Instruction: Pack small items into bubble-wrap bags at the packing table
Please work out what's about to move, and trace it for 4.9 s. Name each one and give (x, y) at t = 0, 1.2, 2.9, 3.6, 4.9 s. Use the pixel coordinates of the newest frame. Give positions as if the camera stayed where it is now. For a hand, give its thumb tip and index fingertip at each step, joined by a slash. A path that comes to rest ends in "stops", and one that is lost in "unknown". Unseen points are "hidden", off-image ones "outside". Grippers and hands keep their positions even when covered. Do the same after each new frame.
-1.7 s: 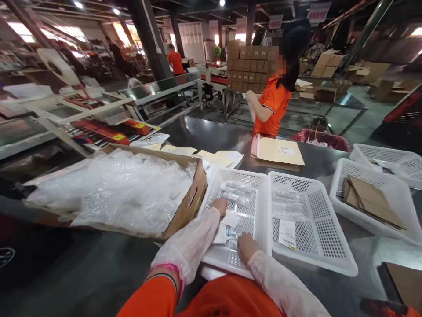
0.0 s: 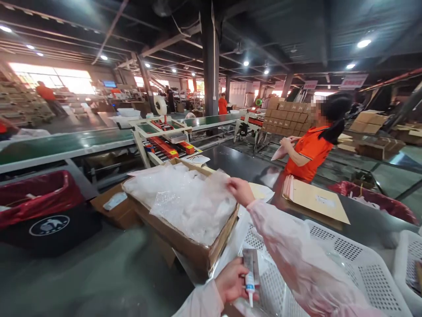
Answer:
white tube with blue band: (249, 276) hidden hidden (284, 306) hidden
clear bubble-wrap bag: (216, 190) (268, 280) (292, 306) (294, 285) (271, 236)
left hand: (252, 275)/(254, 263) (266, 294)/(265, 285) outside/(288, 311) (283, 289)/(280, 282) (263, 225)/(265, 224)
right hand: (225, 188)/(221, 189) (273, 275)/(268, 276) outside/(283, 262) (296, 302)/(287, 293) (300, 295)/(299, 296)

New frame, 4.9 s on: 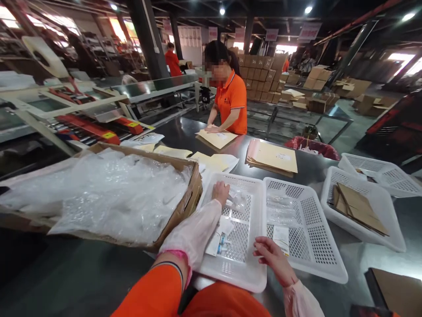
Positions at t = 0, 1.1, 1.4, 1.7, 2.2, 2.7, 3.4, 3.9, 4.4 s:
white tube with blue band: (226, 229) (234, 225) (237, 224) (236, 225) (209, 228) (199, 232) (210, 220) (235, 236) (224, 222)
clear bubble-wrap bag: hidden hidden hidden hidden hidden (161, 187) (244, 216) (254, 249) (246, 226)
left hand: (228, 191)/(230, 189) (218, 204)/(220, 206) (222, 207)/(215, 210) (218, 206)/(214, 213) (218, 224)/(216, 224) (208, 228)/(207, 227) (212, 221)/(216, 209) (236, 239)/(240, 226) (227, 216)/(225, 214)
right hand: (255, 243)/(256, 241) (226, 240)/(224, 237) (243, 226)/(239, 222) (245, 227)/(240, 224) (201, 198)/(209, 192) (166, 182)/(166, 184) (240, 197)/(242, 202) (248, 224)/(244, 227) (277, 230)/(259, 220)

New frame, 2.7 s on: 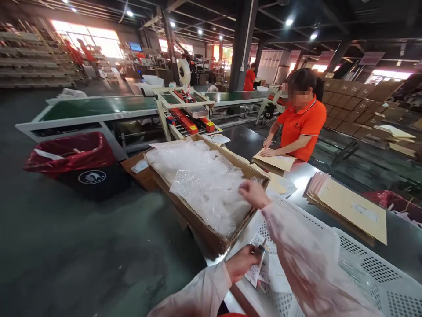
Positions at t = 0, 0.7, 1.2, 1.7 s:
white tube with blue band: (260, 258) (296, 262) (323, 301) (290, 265)
clear bubble-wrap bag: (234, 193) (333, 280) outside (312, 286)
left hand: (266, 258)/(260, 254) (294, 262)/(290, 247) (319, 304)/(316, 285) (292, 259)/(287, 254)
right hand: (241, 191)/(238, 192) (335, 253)/(326, 258) (328, 290)/(317, 290) outside/(331, 290)

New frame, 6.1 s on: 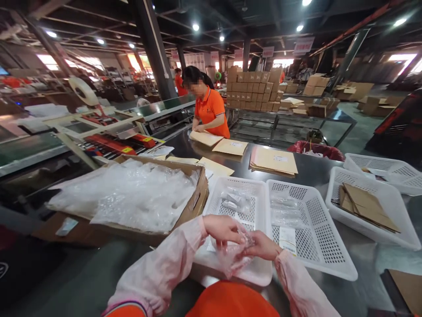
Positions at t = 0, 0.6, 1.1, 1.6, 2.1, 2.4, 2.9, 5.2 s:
white tube with blue band: hidden hidden hidden (226, 251) (226, 251) (222, 249) (225, 219) (222, 225)
clear bubble-wrap bag: (235, 251) (253, 244) (249, 235) (241, 225) (233, 206) (228, 207) stops
left hand: (240, 244)/(245, 237) (243, 260)/(251, 232) (242, 241)/(245, 240) (232, 227)/(236, 225) (223, 215)/(224, 214) (217, 250)/(222, 244) (228, 232)/(226, 223) (226, 225)/(228, 226)
right hand: (243, 256)/(239, 243) (254, 238)/(250, 232) (260, 240)/(253, 234) (253, 220)/(253, 221) (233, 237)/(238, 228) (234, 242)/(231, 231) (231, 228)/(228, 216) unknown

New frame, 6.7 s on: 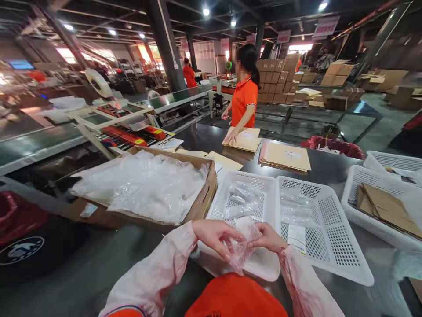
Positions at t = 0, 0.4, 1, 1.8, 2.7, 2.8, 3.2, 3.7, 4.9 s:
white tube with blue band: hidden hidden (259, 251) (242, 224) hidden hidden hidden hidden hidden
clear bubble-wrap bag: (243, 242) (245, 216) (247, 230) (244, 219) (296, 212) stops
white plastic basket: (244, 220) (244, 220) (244, 220) (244, 220) (304, 224) (326, 225) (325, 221) (312, 214) (319, 221)
clear bubble-wrap bag: hidden hidden hidden hidden hidden hidden hidden (185, 182) (259, 212)
left hand: (229, 259)/(247, 239) (247, 236)/(248, 217) (244, 256)/(249, 242) (237, 211)/(236, 211) (215, 212)/(220, 209) (214, 213)/(219, 210) (214, 212)/(217, 212) (188, 185)/(190, 180) (254, 209)/(252, 207)
right hand: (247, 246)/(249, 239) (256, 219)/(257, 212) (259, 246)/(254, 239) (266, 226)/(266, 227) (350, 230)/(342, 222) (370, 234)/(360, 226) (359, 229)/(359, 233) (291, 241)/(287, 237) (272, 202)/(266, 201)

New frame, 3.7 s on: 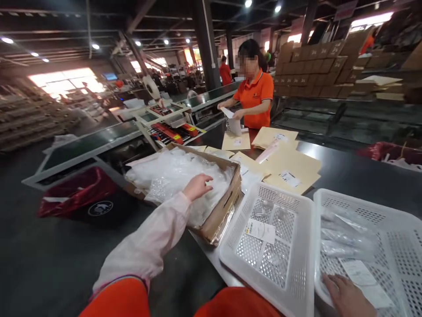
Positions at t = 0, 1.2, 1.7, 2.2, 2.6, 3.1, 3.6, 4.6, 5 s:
white plastic basket: (369, 260) (381, 274) stops
clear bubble-wrap bag: (208, 186) (288, 242) (296, 255) (277, 275) (270, 283) (269, 282) (262, 272) (258, 277) (246, 273)
small white box: hidden hidden hidden (280, 240) (264, 247) (263, 250) (265, 268) hidden hidden
paper label with yellow mark: (261, 231) (261, 231) (261, 231) (261, 231) (261, 231) (261, 231) (261, 231) (256, 241) (251, 243)
left hand: (211, 189)/(213, 184) (281, 235)/(278, 232) (270, 217)/(267, 216) (276, 231)/(282, 233) (262, 239)/(277, 248) (261, 242)/(275, 251) (262, 259)/(270, 266) (247, 279)/(242, 280) (236, 286)/(233, 288)
right hand: (328, 286)/(322, 277) (308, 235)/(298, 228) (291, 249)/(296, 257) (272, 259)/(278, 262) (266, 256)/(267, 261) (266, 258)/(266, 262) unknown

